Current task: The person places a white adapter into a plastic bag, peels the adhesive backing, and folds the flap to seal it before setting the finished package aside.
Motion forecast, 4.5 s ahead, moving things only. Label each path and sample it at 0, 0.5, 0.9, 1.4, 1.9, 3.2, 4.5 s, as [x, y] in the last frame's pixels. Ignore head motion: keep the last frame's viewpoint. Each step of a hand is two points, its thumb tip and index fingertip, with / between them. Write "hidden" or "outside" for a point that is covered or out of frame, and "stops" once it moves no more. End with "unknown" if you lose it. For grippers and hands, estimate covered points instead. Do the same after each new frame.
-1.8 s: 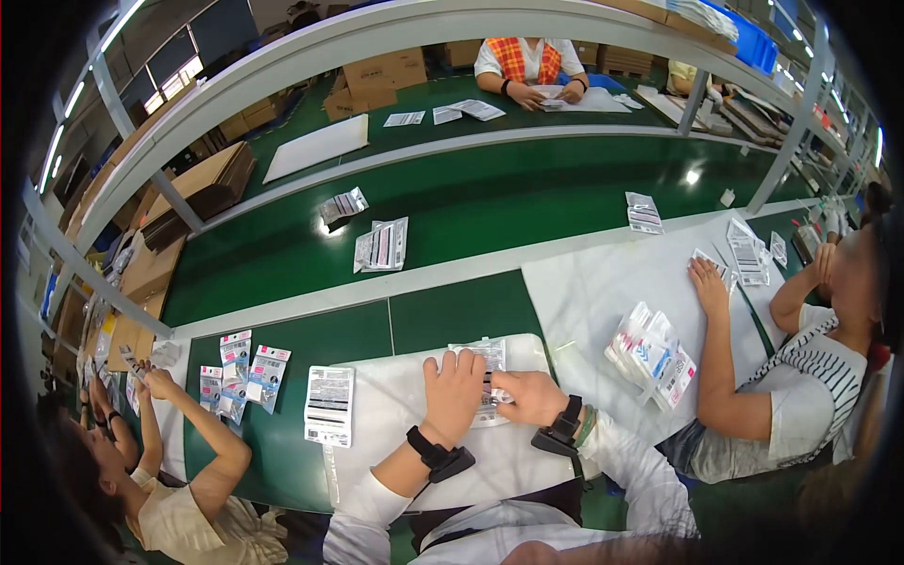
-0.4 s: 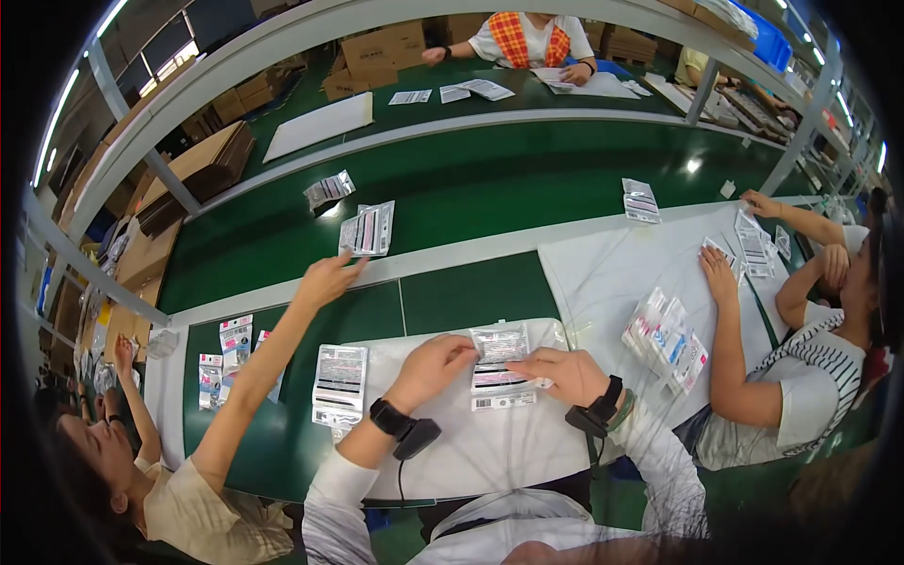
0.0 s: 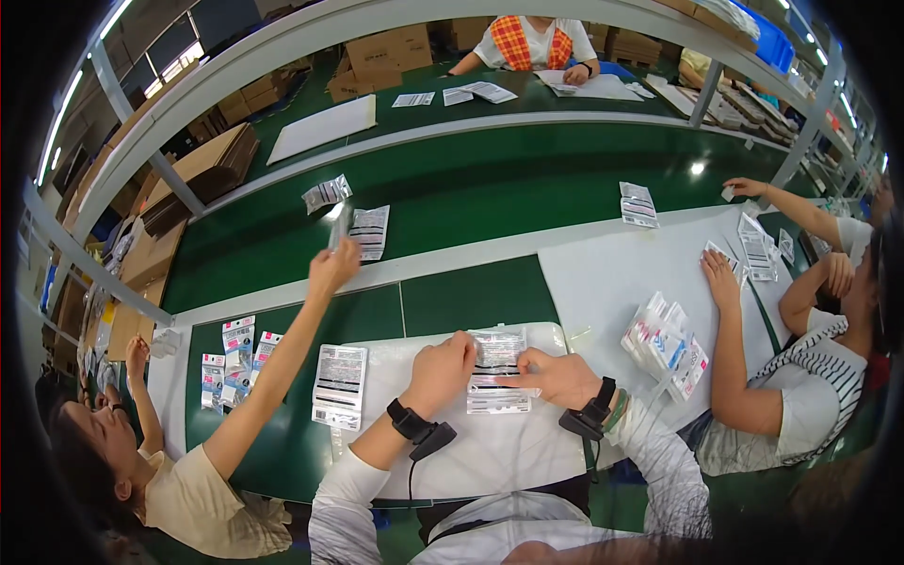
printed plastic bag: [497, 370] [498, 370] [498, 376] [501, 369] [508, 360] [522, 341] [501, 364]
white adhesive backing strip: [530, 393] [536, 388] [541, 384] [548, 379] hidden hidden [558, 377]
left hand: [471, 352]/[465, 351] [453, 396]/[474, 381] [450, 394]/[477, 383] [450, 394]/[486, 393] [466, 392]/[490, 388] [472, 384]/[497, 385] [449, 399]/[483, 370]
right hand: [528, 384]/[499, 384] [536, 380]/[506, 378] [560, 384]/[521, 380] [542, 378]/[520, 367] [498, 408]/[494, 395] [557, 369]/[554, 356] [553, 385]/[529, 362]

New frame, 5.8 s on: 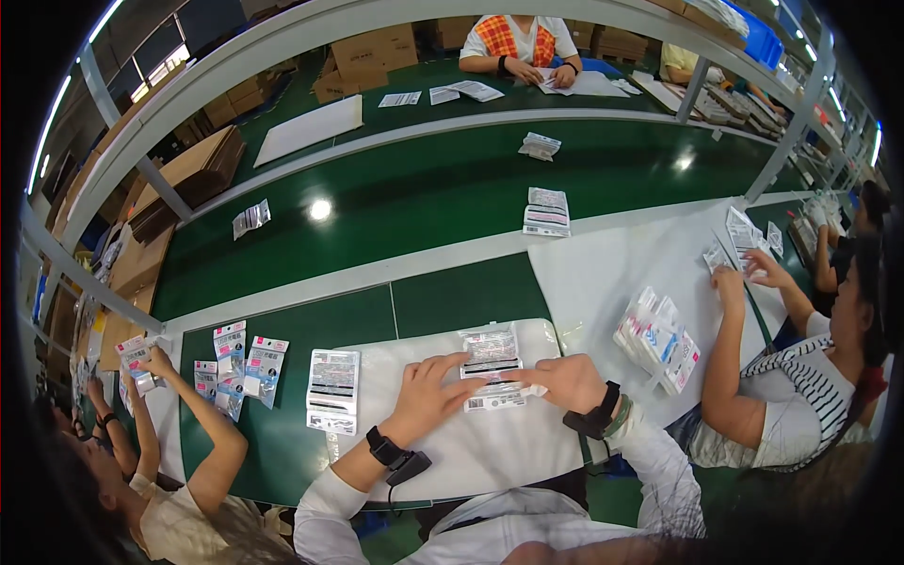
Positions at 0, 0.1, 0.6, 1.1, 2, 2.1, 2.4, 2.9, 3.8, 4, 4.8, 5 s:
printed plastic bag: [493, 367] [492, 367] [492, 366] [492, 366] [426, 273] [421, 269] [391, 269] [388, 265] [391, 269] [396, 268] [403, 272] [414, 260]
white adhesive backing strip: [534, 391] [536, 392] [554, 378] [563, 370] [726, 301] [726, 301] [731, 301] hidden hidden hidden hidden hidden
left hand: [468, 395]/[478, 380] [468, 395]/[480, 382] [447, 389]/[458, 378] [459, 372]/[455, 343] [407, 279]/[397, 261] [400, 271]/[389, 255] [373, 268]/[359, 251] [359, 265]/[345, 248] [363, 269]/[366, 267] [367, 268]/[370, 266] [377, 274]/[373, 265] [406, 291]/[405, 279]
right hand: [532, 388]/[510, 369] [535, 386]/[510, 372] [555, 376]/[528, 365] [558, 372]/[544, 356] [769, 296]/[758, 295] [770, 295]/[758, 295] [772, 296]/[760, 295] [765, 304]/[750, 298] [778, 324]/[760, 308] [783, 330]/[766, 307] [726, 251]/[723, 236] [604, 381]/[584, 340]

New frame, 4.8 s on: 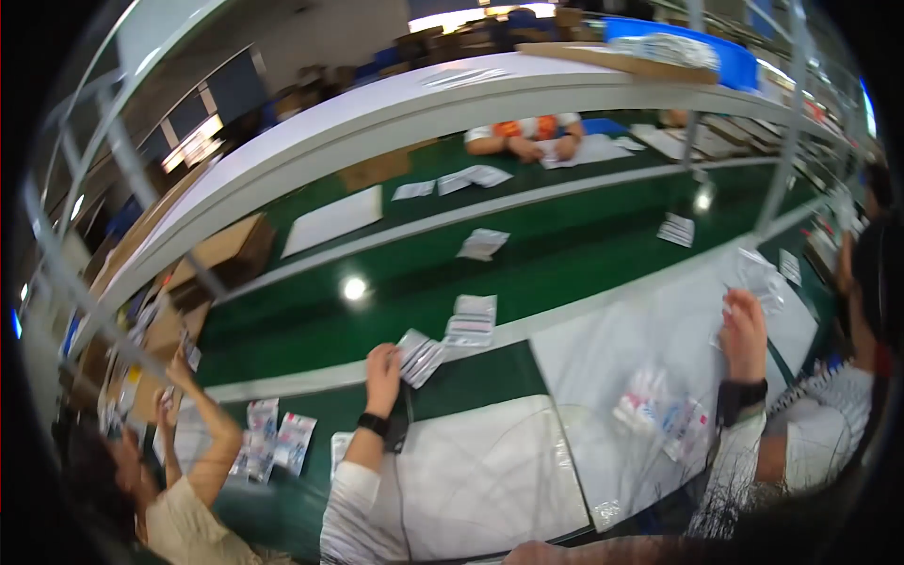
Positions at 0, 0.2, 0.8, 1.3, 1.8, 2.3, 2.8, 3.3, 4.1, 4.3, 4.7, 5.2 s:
printed plastic bag: hidden hidden [365, 453] [431, 428] [361, 441] [417, 402] [486, 424] [486, 424] [489, 422] [487, 423] [509, 418] [510, 421]
left hand: [399, 357]/[396, 348] [422, 374]/[422, 362] [376, 480]/[367, 457] [443, 468]/[443, 442] [348, 462]/[345, 447] [423, 446]/[425, 420] [542, 484]/[552, 451] [545, 474]/[547, 449] [471, 453]/[478, 426] [472, 458]/[477, 433] [502, 452]/[505, 426] [506, 454]/[504, 429]
right hand: [738, 307]/[735, 291] [598, 459]/[581, 421] [526, 510]/[504, 469] [520, 512]/[497, 468] [520, 512]/[496, 468] [523, 479]/[511, 456] [542, 373]/[526, 372] [519, 395]/[516, 389] [502, 414]/[503, 392] [504, 417]/[505, 391] [522, 410]/[519, 379] [519, 428]/[498, 411]

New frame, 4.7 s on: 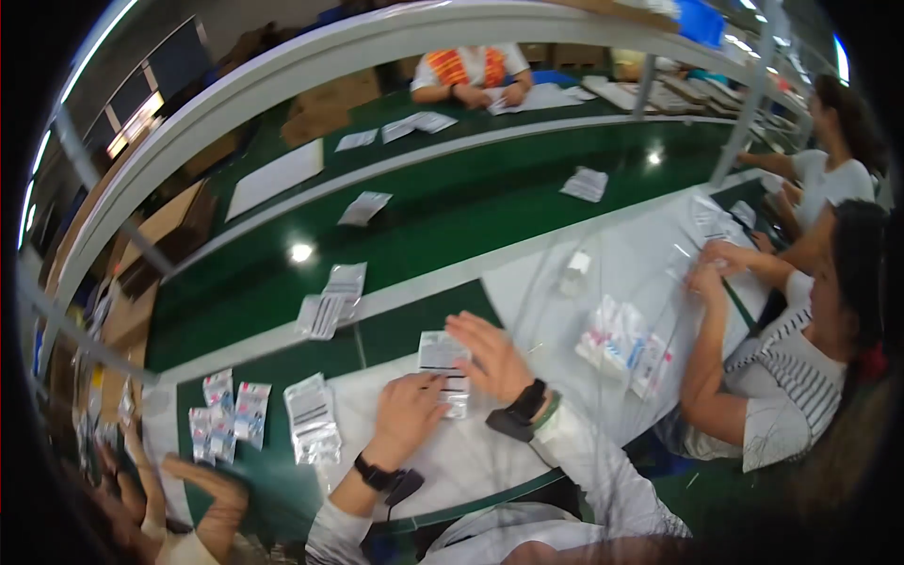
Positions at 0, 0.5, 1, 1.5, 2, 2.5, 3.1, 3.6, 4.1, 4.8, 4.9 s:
white adapter: [571, 282] [571, 282] [571, 282] [571, 282] [571, 282] [571, 282] [571, 281] [462, 413] [461, 410] hidden hidden
left hand: [444, 409]/[442, 381] [449, 411]/[443, 384] [457, 406]/[455, 389] [451, 423]/[452, 413] [427, 404]/[438, 387] [442, 385]/[450, 374] [441, 406]/[450, 386] [450, 404]/[459, 377] [454, 401]/[463, 385] [446, 380]/[448, 371] [440, 375]/[441, 366]
right hand: [457, 362]/[450, 329] [458, 382]/[434, 366] [462, 375]/[445, 366] [462, 402]/[429, 372] [473, 424]/[429, 359] [471, 421]/[429, 355] [570, 284]/[571, 266] [484, 423]/[460, 417] [470, 418]/[463, 402] [474, 396]/[469, 383] [471, 397]/[465, 385]

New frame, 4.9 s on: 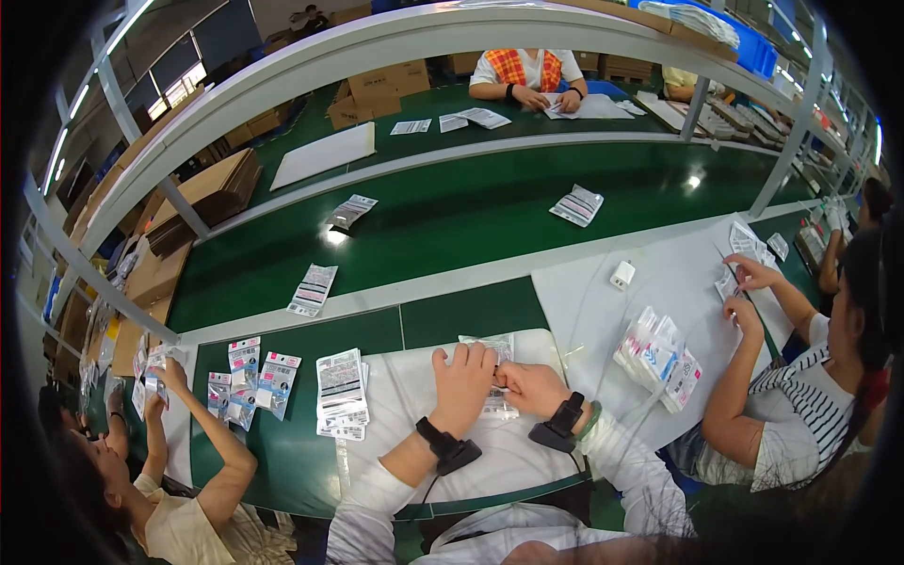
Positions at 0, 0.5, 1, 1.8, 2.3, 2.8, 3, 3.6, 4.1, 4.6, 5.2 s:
left hand: [482, 365]/[485, 357] [473, 400]/[480, 378] [455, 416]/[470, 388] [462, 438]/[473, 400] [463, 436]/[472, 401] [462, 435]/[475, 400] [463, 434]/[476, 396] [467, 419]/[469, 387] [465, 406]/[467, 388] stops
right hand: [508, 391]/[505, 379] [522, 394]/[500, 374] [528, 400]/[510, 379] [482, 417]/[483, 407] [473, 422]/[479, 410] [584, 342]/[581, 342] [608, 330]/[601, 320] [537, 393]/[520, 374] [517, 394]/[520, 370] [516, 405]/[504, 377] [517, 396]/[513, 372]

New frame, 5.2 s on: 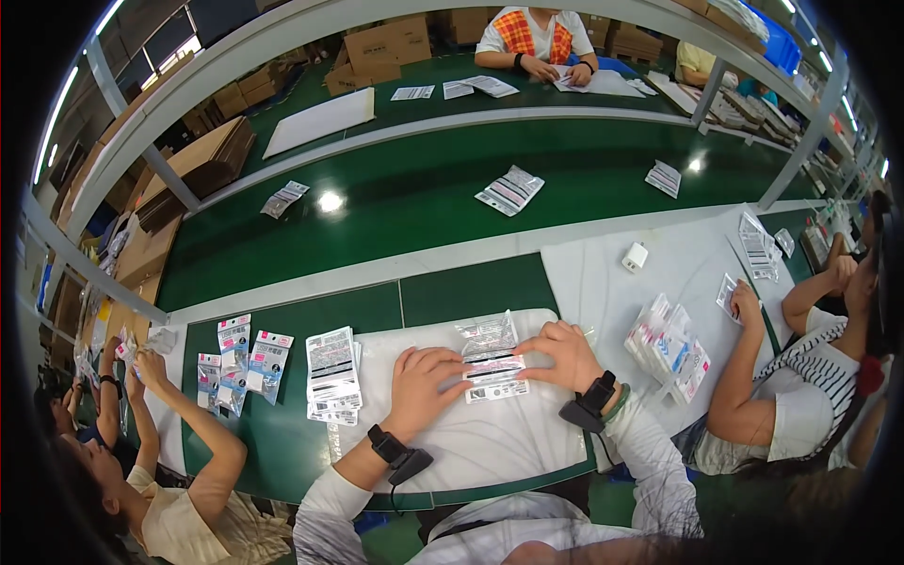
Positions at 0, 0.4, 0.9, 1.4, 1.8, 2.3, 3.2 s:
printed plastic bag: [493, 357] [493, 357] [490, 349] [466, 161] stops
printed plastic bag: [331, 369] [331, 369] [331, 369] [331, 369] [335, 365] [387, 335] [493, 356]
left hand: [467, 386]/[468, 367] [465, 382]/[463, 372] [449, 372]/[448, 366] [452, 372]/[452, 363] [365, 363]/[348, 333] [402, 360]/[402, 332] [439, 374]/[443, 343]
right hand: [521, 378]/[517, 353] [529, 373]/[522, 361] [502, 332]/[491, 302] [498, 357]/[494, 334] [505, 361]/[498, 344] [502, 355]/[497, 339] [509, 338]/[523, 340]

